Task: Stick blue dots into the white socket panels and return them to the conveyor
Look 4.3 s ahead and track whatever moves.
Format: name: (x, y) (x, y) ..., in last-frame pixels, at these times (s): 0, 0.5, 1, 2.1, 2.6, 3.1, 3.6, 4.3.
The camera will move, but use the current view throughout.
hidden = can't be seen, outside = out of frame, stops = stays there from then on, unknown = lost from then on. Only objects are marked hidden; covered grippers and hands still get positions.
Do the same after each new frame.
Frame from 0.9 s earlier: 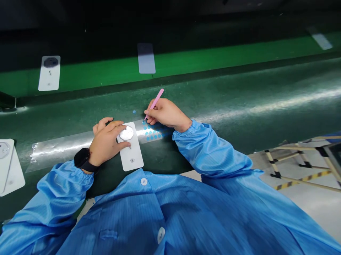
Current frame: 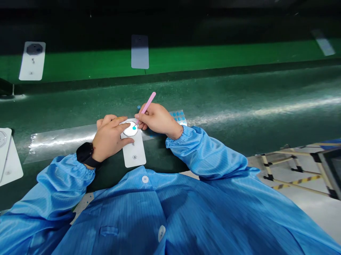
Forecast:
pink tweezers: (147, 106) (146, 105) (145, 106) (144, 106) (144, 106) (145, 107) (144, 108) (145, 114)

